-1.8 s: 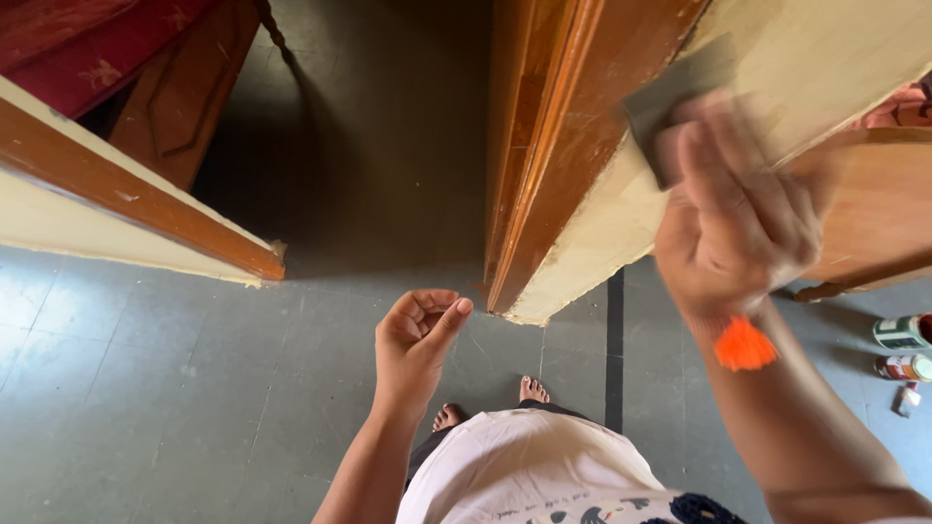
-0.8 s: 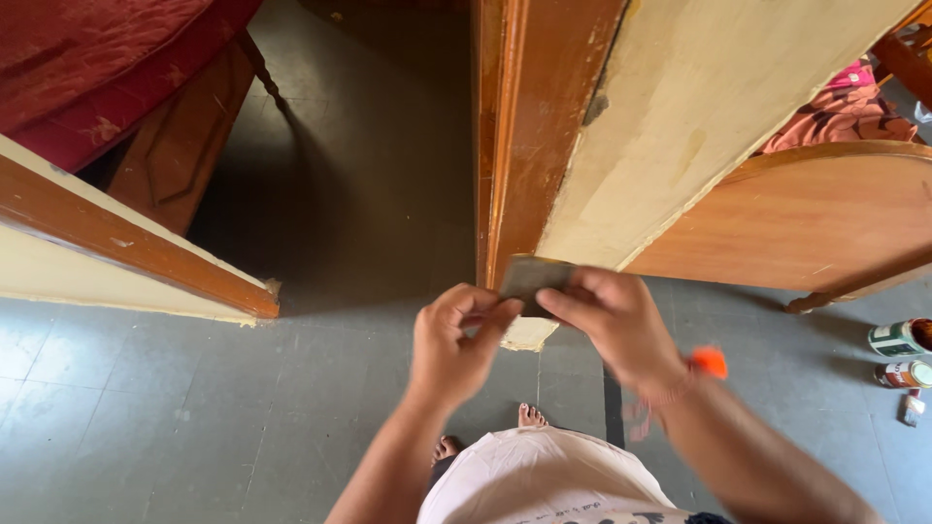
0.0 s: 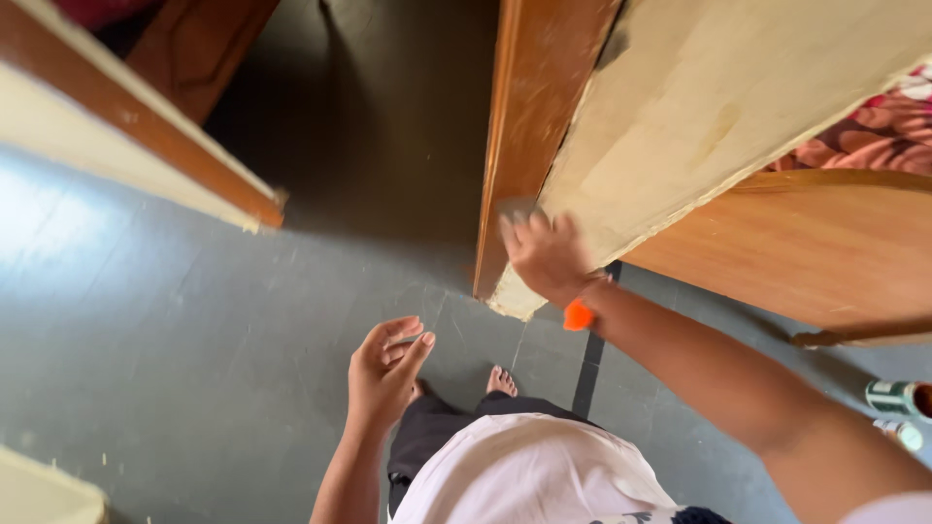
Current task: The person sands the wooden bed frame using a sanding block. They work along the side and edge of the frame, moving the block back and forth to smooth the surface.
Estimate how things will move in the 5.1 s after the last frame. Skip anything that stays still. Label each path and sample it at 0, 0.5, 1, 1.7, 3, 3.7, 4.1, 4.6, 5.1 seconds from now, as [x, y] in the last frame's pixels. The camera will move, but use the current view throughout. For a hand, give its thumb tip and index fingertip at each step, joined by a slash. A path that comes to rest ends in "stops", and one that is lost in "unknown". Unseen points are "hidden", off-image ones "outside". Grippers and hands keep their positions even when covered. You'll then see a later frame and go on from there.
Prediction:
dark folded sandpaper block: [520, 213] [536, 368] [731, 423] [687, 341] [660, 241] [703, 281] [740, 286] [730, 283] [751, 286]
left hand: [427, 338]/[414, 322] [436, 418]/[422, 402] [580, 425]/[564, 399] [658, 250]/[653, 234] [670, 212]/[686, 202] stops
right hand: [535, 259]/[524, 245] [544, 369]/[540, 357] [738, 429]/[732, 421] [683, 343]/[690, 331] [660, 255]/[663, 257] [702, 279]/[711, 275] [738, 281]/[744, 285] stops

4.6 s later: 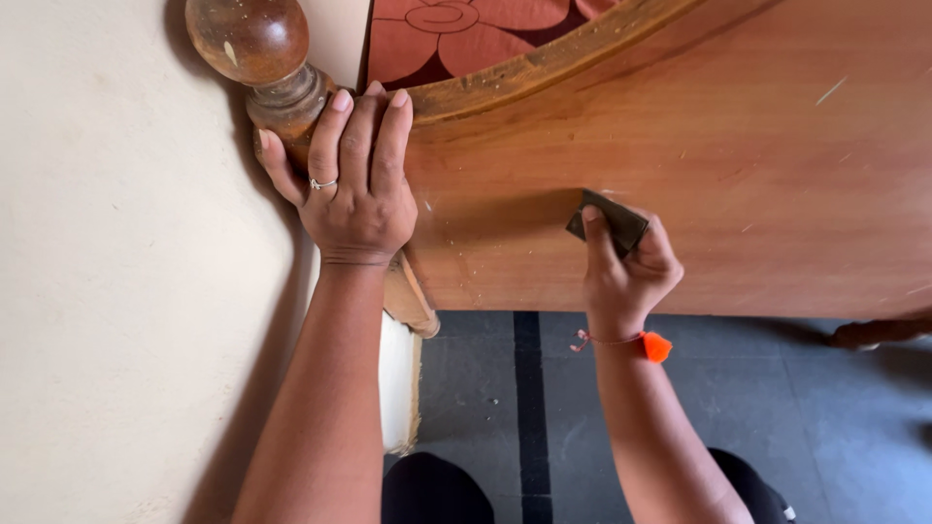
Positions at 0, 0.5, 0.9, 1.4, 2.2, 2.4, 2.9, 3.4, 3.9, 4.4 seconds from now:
dark folded sandpaper block: [610, 223] [650, 211] [648, 210] [748, 190] [885, 109] [923, 98] [844, 133] [440, 225] [426, 211] [609, 245]
right hand: [617, 207]/[628, 203] [617, 200]/[626, 203] [645, 197]/[652, 192] [699, 175]/[705, 169] [819, 103]/[840, 86] [823, 89]/[832, 83] [831, 111]/[838, 118] [469, 240]/[470, 229] [437, 222]/[448, 225] [636, 226]/[647, 252]

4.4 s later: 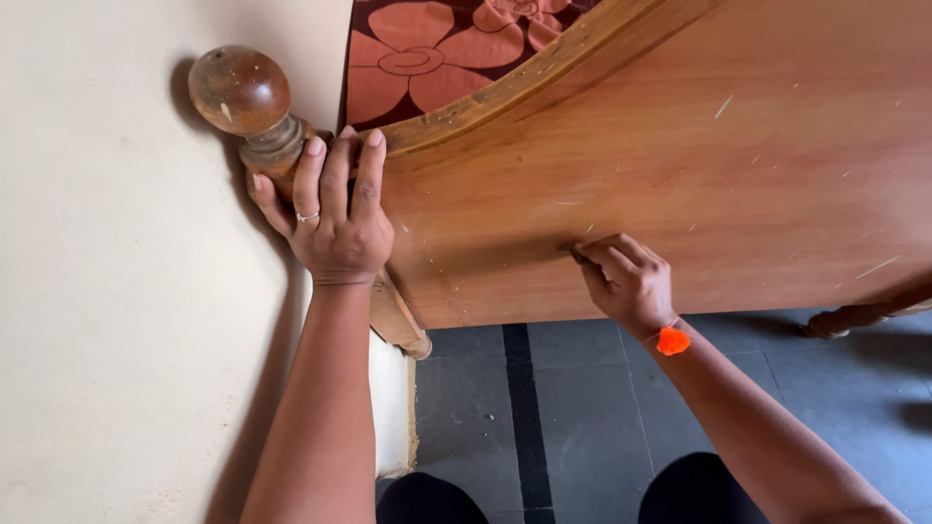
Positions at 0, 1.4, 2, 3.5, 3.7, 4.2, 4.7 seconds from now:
dark folded sandpaper block: [577, 252] [438, 306] [445, 321] [576, 304] [741, 240] [682, 243] [737, 182]
left hand: [354, 168]/[375, 132] [464, 126]/[403, 124] [460, 124]/[402, 122] [455, 126]/[399, 126] [451, 124]/[393, 133] [461, 122]/[397, 133] [460, 123]/[396, 137]
right hand: [599, 233]/[610, 255] [443, 288]/[451, 288] [451, 314]/[452, 309] [585, 306]/[589, 294] [706, 243]/[714, 238] [670, 240]/[673, 240] [735, 187]/[753, 190]

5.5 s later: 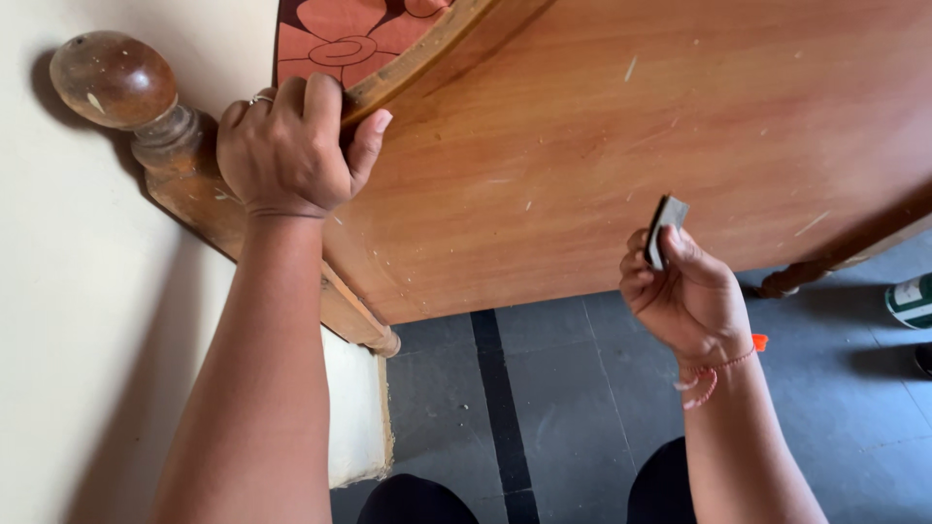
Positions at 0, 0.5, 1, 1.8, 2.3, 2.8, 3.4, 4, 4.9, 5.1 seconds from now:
dark folded sandpaper block: [666, 231] [678, 185] [350, 244] [407, 272] [466, 321] [451, 359] [443, 362] [441, 365] stops
left hand: [377, 110]/[319, 129] [347, 299]/[308, 271] [389, 393]/[413, 390] [385, 389]/[411, 388] [414, 386]/[432, 377] [441, 392]/[440, 382] [438, 394]/[440, 380] [433, 390]/[438, 393] [437, 396]/[439, 402] [437, 395]/[438, 403]
right hand: [672, 228]/[660, 225] [668, 204]/[671, 191] [377, 247]/[360, 245] [410, 245]/[403, 229] [468, 321]/[460, 311] [453, 357]/[441, 346] [459, 338]/[447, 346] [464, 339]/[455, 347] [467, 341]/[462, 350] [468, 343]/[463, 349]

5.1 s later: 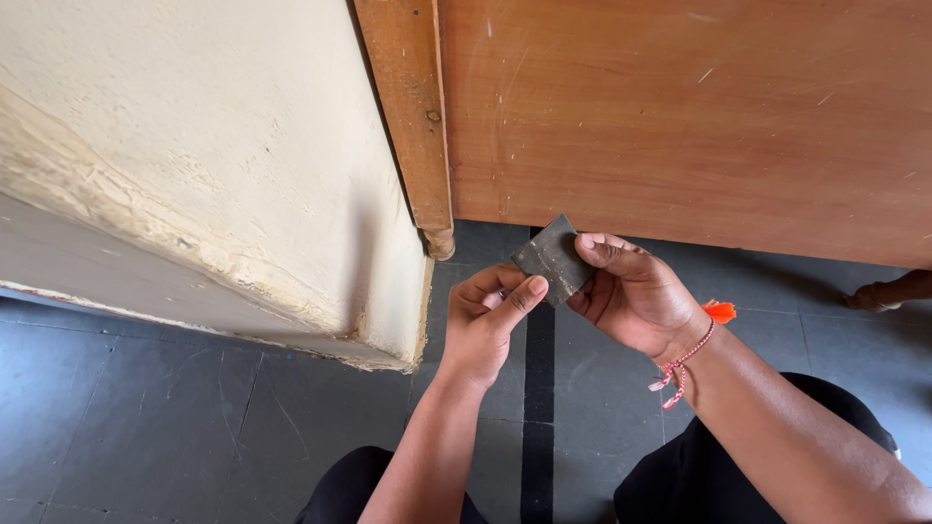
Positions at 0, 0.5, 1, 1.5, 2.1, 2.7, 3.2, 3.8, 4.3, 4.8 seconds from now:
dark folded sandpaper block: [553, 261] [558, 259] [551, 242] [551, 236] [566, 240] [548, 234] [495, 172] [634, 223] [630, 227] [560, 207]
left hand: [539, 282]/[535, 294] [543, 282]/[541, 281] [522, 264]/[522, 264] [525, 247]/[526, 252] [539, 263]/[542, 264] [526, 254]/[513, 246] [490, 251]/[469, 242] [490, 258]/[478, 255] stops
right hand: [590, 236]/[581, 243] [594, 233]/[583, 239] [607, 238]/[600, 233] outside/[792, 299] [591, 258]/[586, 228] [542, 235]/[547, 223] [512, 142]/[502, 134] [627, 227]/[626, 214] [627, 231]/[621, 217] [562, 204]/[569, 179]

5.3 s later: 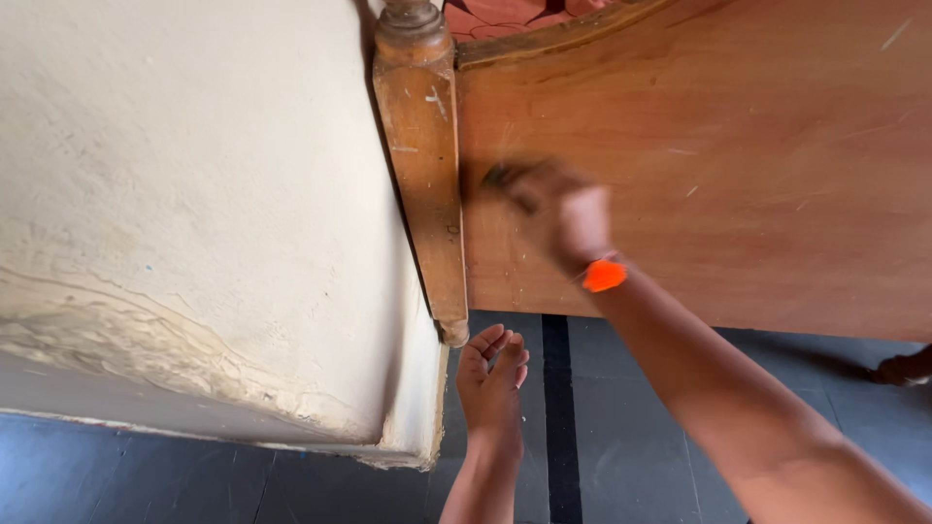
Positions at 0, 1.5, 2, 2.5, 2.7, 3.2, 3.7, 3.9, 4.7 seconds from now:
dark folded sandpaper block: [499, 178] [523, 298] [553, 344] [528, 137] [515, 138] [525, 116] [533, 186] [527, 302] [567, 320]
left hand: [516, 337]/[505, 333] [502, 330]/[491, 324] [541, 343]/[532, 347] [543, 339]/[511, 328] [542, 340]/[511, 328] [540, 339]/[512, 327] [537, 341]/[512, 328] [533, 335]/[512, 325] [548, 328]/[549, 337]
right hand: [526, 178]/[533, 182] [528, 304]/[531, 292] [546, 320]/[545, 296] [514, 183]/[493, 179] [529, 155]/[513, 151] [532, 154]/[513, 150] [537, 227]/[529, 226] [538, 305]/[531, 302] [570, 310]/[560, 306]

